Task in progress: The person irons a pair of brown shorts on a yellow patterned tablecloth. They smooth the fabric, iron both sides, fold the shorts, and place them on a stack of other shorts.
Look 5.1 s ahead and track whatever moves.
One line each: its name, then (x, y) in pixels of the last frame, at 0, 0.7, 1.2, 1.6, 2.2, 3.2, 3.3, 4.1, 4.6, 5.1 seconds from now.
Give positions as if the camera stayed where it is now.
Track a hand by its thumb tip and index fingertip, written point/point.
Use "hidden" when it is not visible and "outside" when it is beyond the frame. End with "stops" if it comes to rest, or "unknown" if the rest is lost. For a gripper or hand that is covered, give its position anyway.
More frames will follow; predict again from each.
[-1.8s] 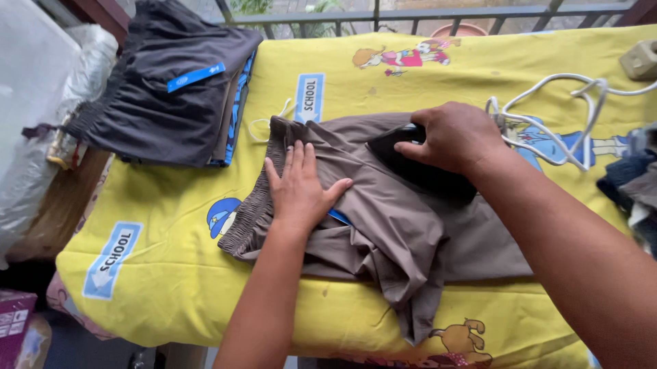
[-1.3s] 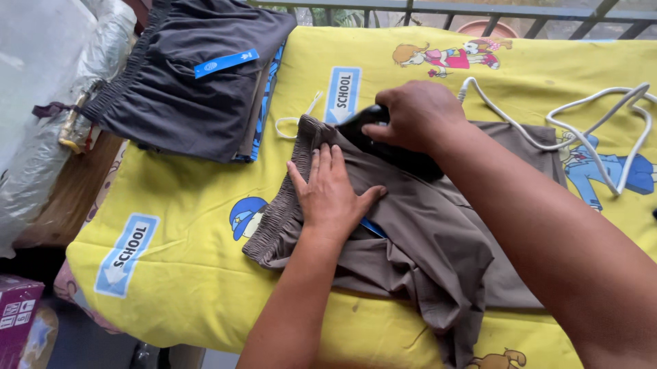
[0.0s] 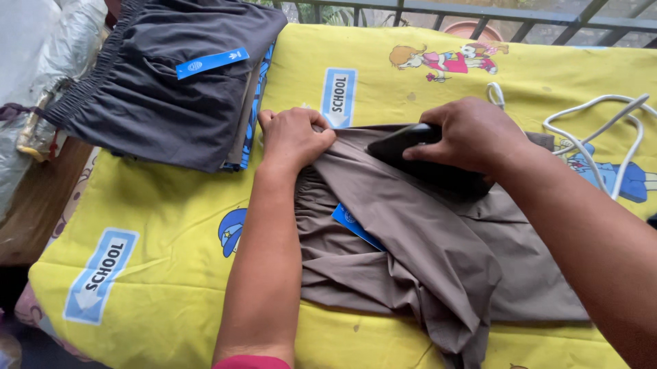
black electric iron: (431, 162) (382, 144) (473, 164) (507, 183) (573, 171) (641, 104) stops
brown shorts with white drawstring: (416, 231) (408, 226) (414, 225) (414, 225) (414, 225) (414, 225) (414, 225) (411, 217) stops
left hand: (324, 133)/(329, 135) (311, 116)/(322, 96) (410, 170)/(396, 135) (414, 174)/(396, 130) (413, 173)/(395, 130) (390, 132)/(381, 116) (389, 133)/(381, 118) (361, 138)/(363, 126) (357, 122)/(353, 116) (382, 136)/(374, 111)
right hand: (411, 155)/(426, 140) (357, 130)/(376, 117) (447, 142)/(477, 135) (490, 147)/(521, 148) (566, 133)/(598, 140) (605, 183)/(655, 182) (480, 277)/(515, 250) (481, 186)/(491, 160) (462, 155)/(473, 123) (440, 139)/(434, 141)

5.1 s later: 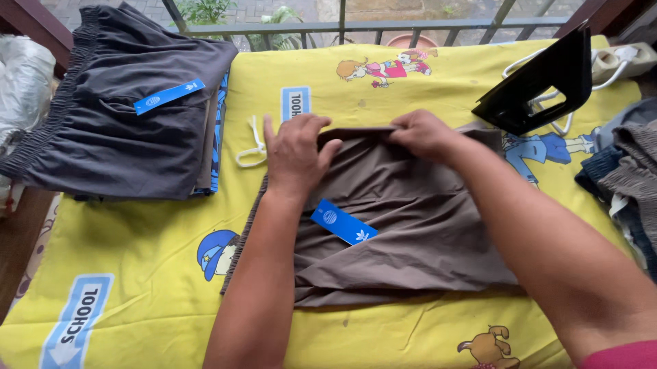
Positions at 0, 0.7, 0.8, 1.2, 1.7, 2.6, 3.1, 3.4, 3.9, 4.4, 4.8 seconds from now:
brown shorts with white drawstring: (380, 215) (428, 167) (419, 166) (392, 167) (386, 168) (395, 164) (389, 158) (392, 165) (385, 155) (392, 156) (395, 160)
left hand: (339, 143)/(327, 122) (373, 164)/(386, 153) (353, 144)/(365, 135) (317, 130)/(332, 121) (301, 129)/(331, 117) (324, 146)/(325, 145) (346, 180)/(332, 140) (339, 172)/(323, 140) (305, 137)/(272, 111) (367, 185)/(340, 131) (374, 182)/(345, 128)
right hand: (392, 139)/(388, 142) (485, 86)/(461, 88) (482, 98)/(461, 99) (456, 133)/(452, 119) (438, 152)/(445, 106) (458, 102)/(476, 84) (434, 152)/(445, 93) (436, 153)/(451, 117) (448, 119)/(472, 91) (447, 125)/(461, 97) (448, 155)/(448, 112)

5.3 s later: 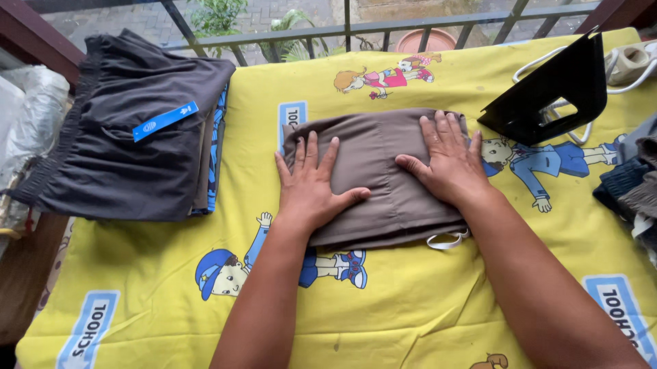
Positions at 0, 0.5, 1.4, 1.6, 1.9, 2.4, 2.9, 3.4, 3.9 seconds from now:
black electric iron: (552, 92) (552, 92) (550, 94) (537, 94) (430, 182) (443, 145) (454, 159) (456, 159) (443, 157)
left hand: (368, 195)/(336, 142) (372, 193)/(336, 132) (374, 203)/(345, 143) (386, 211)/(361, 146) (389, 215)/(359, 151) (368, 200)/(333, 148) (280, 138)/(290, 110) (277, 117)/(283, 112) (314, 165)/(307, 166)
right hand: (399, 157)/(423, 120) (385, 170)/(414, 117) (553, 102)/(591, 91) (548, 83)/(584, 76) (411, 159)/(425, 134) (420, 110)/(448, 101) (431, 124)/(461, 124) (437, 127)/(458, 123) (428, 125)/(443, 109)

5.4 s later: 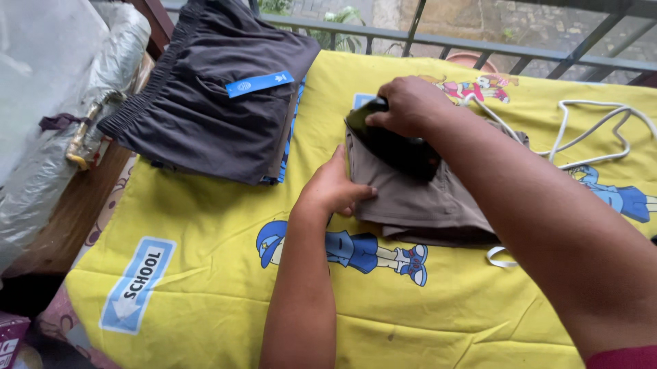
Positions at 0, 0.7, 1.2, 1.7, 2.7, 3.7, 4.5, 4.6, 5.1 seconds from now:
black electric iron: (392, 141) (399, 224) (500, 200) (525, 158) (492, 171) (530, 175) (629, 181) stops
brown shorts with white drawstring: (426, 184) (426, 184) (426, 184) (426, 184) (426, 184) (426, 184) (426, 184) (440, 183) (474, 165)
left hand: (374, 191)/(343, 148) (378, 137)/(394, 123) (436, 206)/(410, 156) (442, 220)/(409, 152) (429, 200)/(376, 138) (431, 195)/(366, 138) (430, 196)/(370, 143) (429, 197)/(370, 144) (442, 172)/(430, 146)
right hand: (371, 119)/(383, 108) (376, 227)/(375, 202) (481, 176)/(500, 154) (504, 114)/(538, 121) (469, 161)/(476, 133) (517, 135)/(553, 141) (502, 183)/(535, 184) (498, 185)/(539, 179) (539, 146)/(545, 138)

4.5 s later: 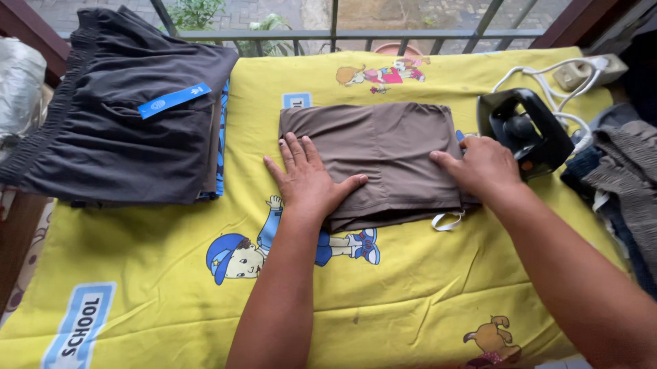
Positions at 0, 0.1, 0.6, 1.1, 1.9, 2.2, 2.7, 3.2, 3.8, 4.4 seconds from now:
brown shorts with white drawstring: (378, 164) (376, 165) (400, 141) (393, 131) (371, 169) (363, 172) (381, 181) (397, 191) (397, 195) (394, 200)
left hand: (368, 179)/(304, 140) (368, 179)/(305, 140) (374, 153)/(359, 132) (317, 125)/(353, 137) (314, 178)/(317, 157) (290, 172)/(299, 150) (304, 176)/(313, 154) (313, 183)/(314, 157) (309, 187)/(310, 153) (397, 231)/(377, 153)
right hand: (431, 154)/(461, 150) (428, 157)/(463, 145) (454, 115)/(457, 107) (380, 181)/(369, 179) (411, 107)/(416, 108) (383, 144)/(390, 141) (426, 159)/(422, 139) (462, 180)/(461, 155) (448, 145)/(464, 114) (510, 120)/(540, 92)

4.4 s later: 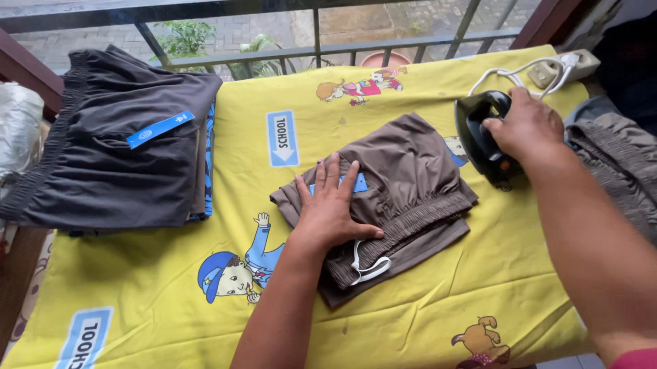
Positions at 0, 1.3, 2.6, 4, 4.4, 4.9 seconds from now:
black electric iron: (491, 137) (401, 178) (412, 178) (322, 230) (372, 273) (489, 220)
left hand: (379, 238)/(355, 164) (376, 243)/(338, 159) (370, 246)/(311, 201) (236, 258)/(209, 228) (270, 251)/(253, 213) (384, 242)/(351, 209)
right hand: (484, 122)/(510, 93) (380, 152)/(399, 144) (380, 152)/(394, 144) (276, 205)/(296, 188) (331, 261)/(339, 236) (440, 193)/(454, 181)

